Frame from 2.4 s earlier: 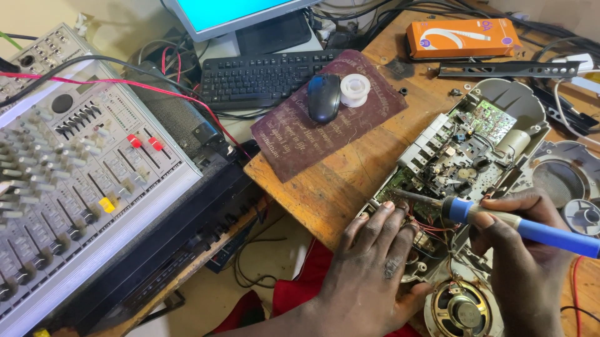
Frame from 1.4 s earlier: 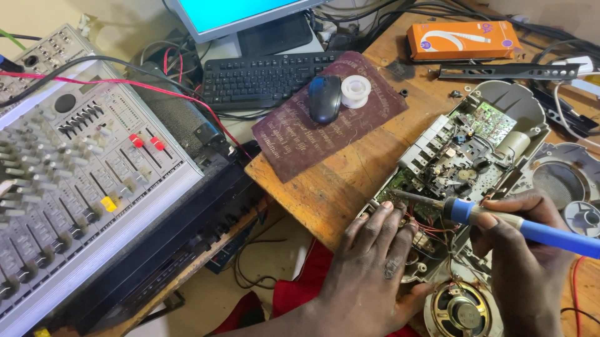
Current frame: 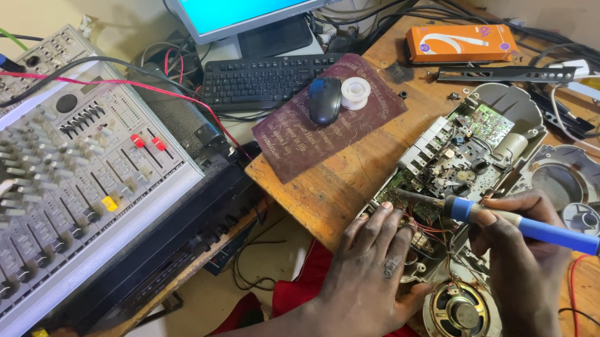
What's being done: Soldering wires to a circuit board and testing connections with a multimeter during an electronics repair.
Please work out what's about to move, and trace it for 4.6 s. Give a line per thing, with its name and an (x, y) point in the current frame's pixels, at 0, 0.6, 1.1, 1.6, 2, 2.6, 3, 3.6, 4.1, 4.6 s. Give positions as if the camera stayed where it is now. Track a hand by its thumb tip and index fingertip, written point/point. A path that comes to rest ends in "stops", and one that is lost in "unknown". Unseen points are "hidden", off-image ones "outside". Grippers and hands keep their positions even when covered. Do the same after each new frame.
blue and grey soldering iron: (480, 213) (478, 214) (536, 237) outside outside outside outside outside outside (500, 241)
small coil of solder wire: hidden hidden hidden outside outside hidden hidden outside (580, 299) (422, 229)
left hand: (429, 286)/(408, 228) (429, 287)/(409, 227) (438, 296)/(428, 235) outside outside outside outside outside outside (455, 229)/(453, 232)
right hand: (482, 213)/(493, 209) (478, 212)/(488, 209) (551, 244)/(551, 228) outside outside outside outside outside outside (454, 254)/(491, 228)

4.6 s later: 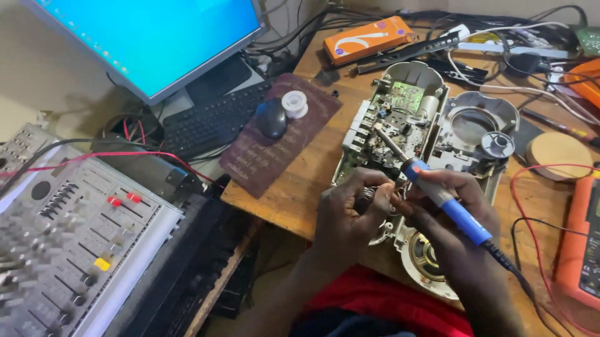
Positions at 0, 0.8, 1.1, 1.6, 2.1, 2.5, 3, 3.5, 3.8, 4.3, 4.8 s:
blue and grey soldering iron: (429, 185) (421, 185) (409, 181) stops
small coil of solder wire: (367, 196) (323, 177) (331, 182) stops
left hand: (387, 187)/(390, 190) (330, 169)/(329, 170) (338, 174)/(336, 168) stops
right hand: (401, 208)/(421, 178) (419, 180)/(419, 176) (407, 177)/(399, 201) (401, 177)/(398, 175) (401, 177)/(397, 176) (400, 177)/(399, 172) stops

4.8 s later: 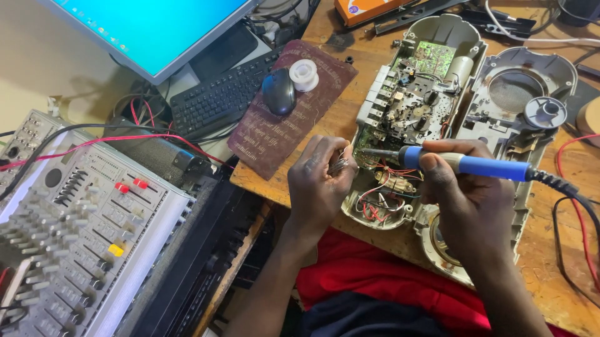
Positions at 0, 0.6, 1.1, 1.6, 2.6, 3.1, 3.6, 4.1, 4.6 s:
blue and grey soldering iron: (432, 159) (431, 159) (440, 156) (450, 160) (429, 160) (428, 160) (473, 159) outside outside
small coil of solder wire: (341, 163) (342, 162) (343, 161) (338, 163) (344, 161) (344, 161) (338, 159) (333, 175) outside
left hand: (348, 154)/(349, 149) (348, 158)/(349, 147) (348, 155)/(351, 148) (351, 149)/(353, 150) (351, 156)/(352, 149) (350, 154)/(353, 150) (347, 155)/(348, 148) (358, 168)/(359, 173) outside
right hand: (428, 158)/(426, 152) (427, 158)/(423, 151) (436, 152)/(435, 146) (451, 153)/(446, 152) (424, 159)/(418, 152) (423, 159)/(417, 151) (477, 153)/(468, 148) outside outside

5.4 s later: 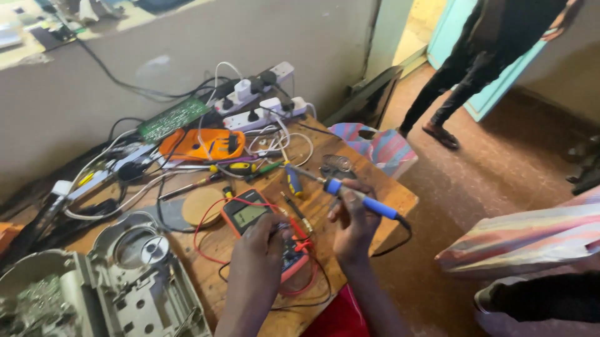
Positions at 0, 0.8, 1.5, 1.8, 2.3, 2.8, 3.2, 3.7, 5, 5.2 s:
blue and grey soldering iron: (346, 194) (364, 189) (347, 198) (329, 209) (261, 252) outside outside outside outside outside
small coil of solder wire: (281, 227) (271, 216) (264, 207) (264, 207) hidden hidden hidden hidden hidden hidden
left hand: (282, 237)/(288, 226) (277, 189)/(271, 174) (243, 307)/(248, 288) outside outside outside outside outside outside outside
right hand: (348, 193)/(346, 185) (370, 189)/(367, 178) (351, 201)/(346, 191) (336, 212)/(331, 199) (272, 252)/(259, 241) outside outside outside outside outside

